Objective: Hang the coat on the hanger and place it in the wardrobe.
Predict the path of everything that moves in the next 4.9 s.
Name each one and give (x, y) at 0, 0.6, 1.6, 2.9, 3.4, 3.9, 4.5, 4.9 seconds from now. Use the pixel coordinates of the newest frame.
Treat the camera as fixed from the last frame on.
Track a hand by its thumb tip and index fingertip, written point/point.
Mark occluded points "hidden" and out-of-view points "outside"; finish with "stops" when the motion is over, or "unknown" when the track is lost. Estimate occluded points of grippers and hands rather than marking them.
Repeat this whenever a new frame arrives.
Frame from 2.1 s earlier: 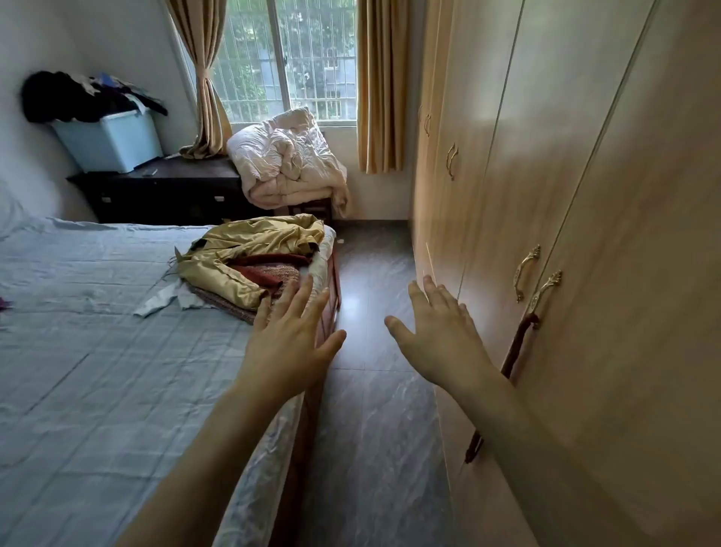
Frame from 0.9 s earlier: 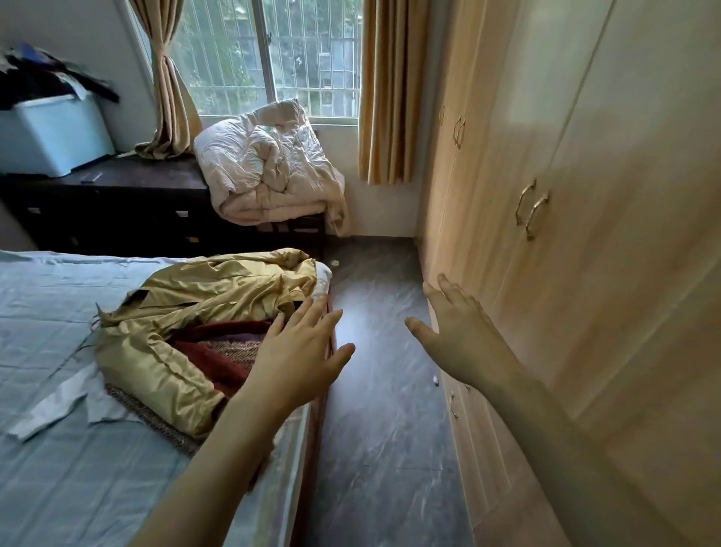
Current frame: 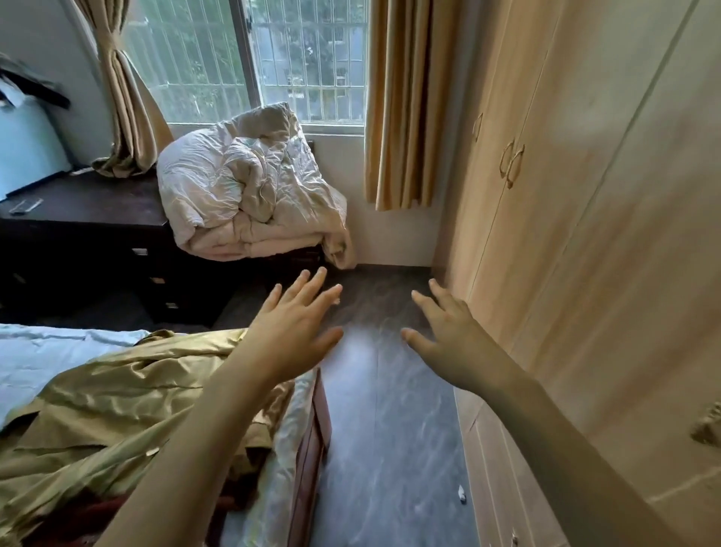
left hand: (342, 324)/(341, 278) (371, 226)/(368, 206) (367, 155)/(363, 145) (164, 202)/(145, 221) (145, 232)/(128, 250) (64, 265)/(54, 291) (21, 301)/(9, 327) (21, 330)/(17, 354)
right hand: (402, 327)/(413, 285) (401, 213)/(410, 195) (382, 145)/(382, 138) (166, 177)/(139, 174) (120, 207)/(86, 211) (35, 231)/outside outside outside

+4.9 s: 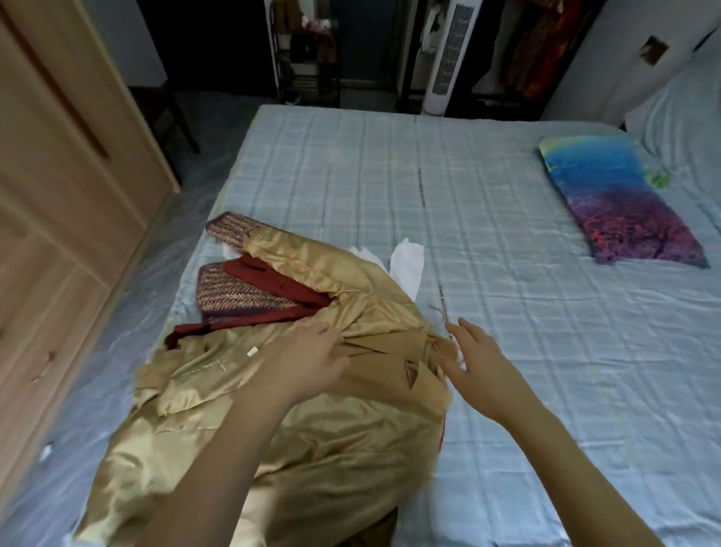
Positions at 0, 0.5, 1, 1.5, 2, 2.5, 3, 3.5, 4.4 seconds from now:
tan satin coat on pink hanger: (310, 417) (310, 417) (310, 417) (310, 417) (309, 401) (314, 403) (321, 389) (346, 366) (390, 319)
left hand: (348, 358)/(342, 340) (380, 334)/(375, 319) (388, 327)/(387, 313) (389, 320)/(388, 310) (374, 315)/(374, 304) (366, 320)/(366, 309) (361, 321)/(363, 312) (352, 275)/(357, 255) (374, 194)/(360, 196)
right hand: (437, 350)/(444, 320) (444, 330)/(446, 307) (436, 353)/(438, 344) (435, 378)/(438, 365) (425, 402)/(431, 386) (428, 399)/(445, 382) (424, 368)/(426, 366) (448, 321)/(437, 307) (505, 239)/(475, 204)

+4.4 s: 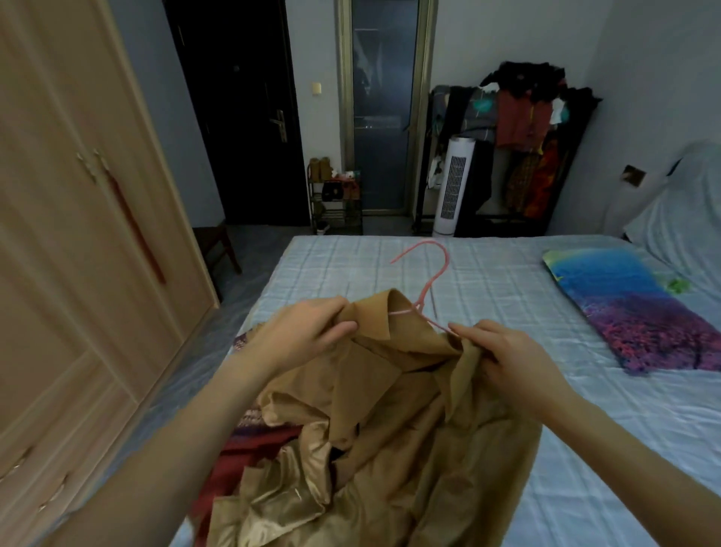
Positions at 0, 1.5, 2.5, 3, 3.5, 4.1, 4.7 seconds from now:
tan satin coat on pink hanger: (389, 440) outside hidden hidden hidden hidden hidden
right hand: (479, 359)/(448, 329) outside unknown

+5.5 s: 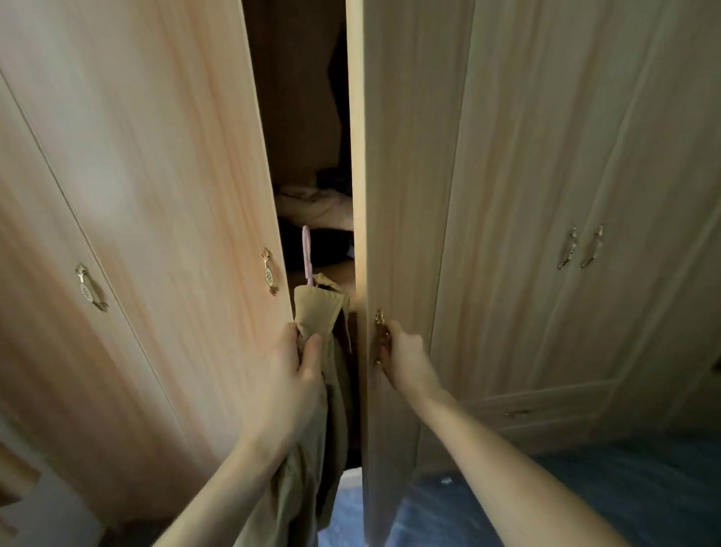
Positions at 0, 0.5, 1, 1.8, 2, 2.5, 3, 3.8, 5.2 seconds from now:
tan satin coat on pink hanger: (310, 440) (460, 487) (494, 468) (369, 375) (360, 348) (371, 291) (384, 222) (379, 82) (365, 2)
light wood wardrobe door with brass handle: (400, 248) (503, 226) (527, 209) (554, 111) stops
left hand: (315, 334)/(313, 355) (454, 354)/(454, 380) (494, 338)/(493, 359) (350, 272)/(333, 290) (325, 241)/(320, 257) (335, 181)/(339, 188) (326, 175)/(327, 141) (339, 86)/(336, 75) outside
right hand: (387, 344)/(377, 334) (534, 359)/(518, 358) (538, 362)/(549, 371) (457, 261)/(438, 242) (439, 259)/(432, 257) (435, 195)/(447, 197) (413, 94)/(422, 98) outside outside

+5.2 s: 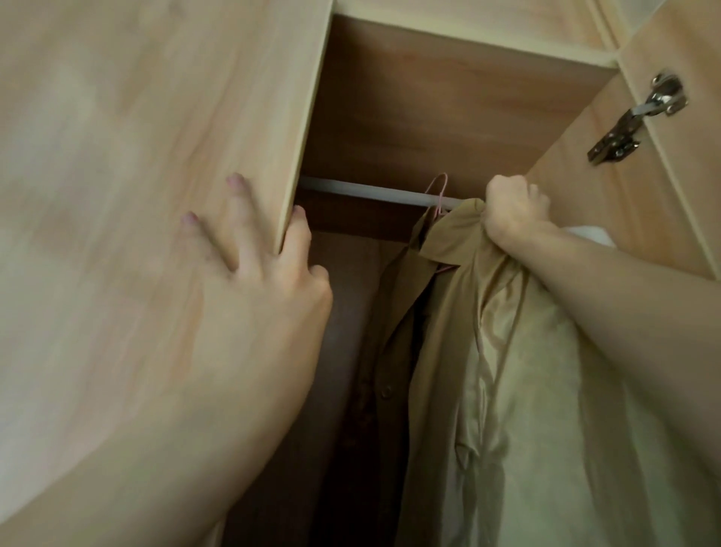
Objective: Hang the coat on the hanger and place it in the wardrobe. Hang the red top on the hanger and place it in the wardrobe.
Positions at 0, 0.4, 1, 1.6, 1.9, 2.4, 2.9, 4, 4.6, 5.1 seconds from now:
tan satin coat on pink hanger: (496, 389) (496, 391) (502, 427) outside outside outside outside outside outside hidden
light wood wardrobe door with brass handle: (141, 226) (141, 226) (141, 226) outside hidden hidden hidden hidden hidden hidden
left hand: (274, 282)/(280, 280) (285, 325)/(286, 312) (253, 340)/(277, 333) outside unknown
right hand: (501, 202)/(499, 199) (487, 204)/(485, 201) (478, 233)/(472, 226) (383, 355)/(373, 357) outside unknown

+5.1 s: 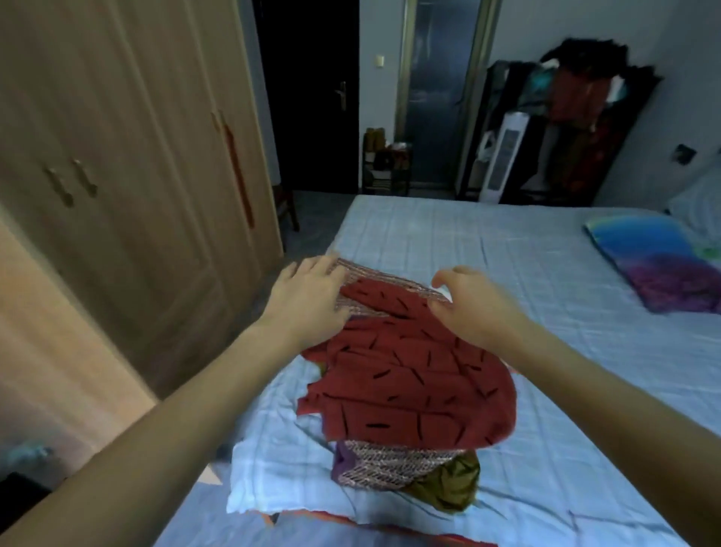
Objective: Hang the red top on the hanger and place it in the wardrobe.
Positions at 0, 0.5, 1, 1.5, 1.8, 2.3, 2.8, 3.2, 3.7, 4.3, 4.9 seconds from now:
red top with black dashes on red hanger: (411, 378) (411, 378) (411, 378) (411, 378) (411, 378) (411, 378) (421, 385) (432, 383) (418, 345) (368, 288) (228, 321)
left hand: (348, 304)/(348, 269) (449, 302)/(453, 276) (466, 277)/(473, 259) (468, 306)/(479, 298) (466, 309)/(475, 300) (474, 318)/(482, 311) (486, 317)/(494, 311) (486, 325)/(492, 323) (452, 262)/(445, 263) (350, 190)/(342, 189) (101, 203)/(87, 212)
right hand: (430, 298)/(434, 287) (563, 306)/(568, 287) (535, 298)/(540, 287) (506, 331)/(510, 324) (498, 361)/(508, 356) (486, 384)/(509, 388) (501, 379)/(509, 385) (507, 354)/(512, 351) (492, 295)/(500, 293) (415, 208)/(423, 206) (258, 193)/(252, 182)

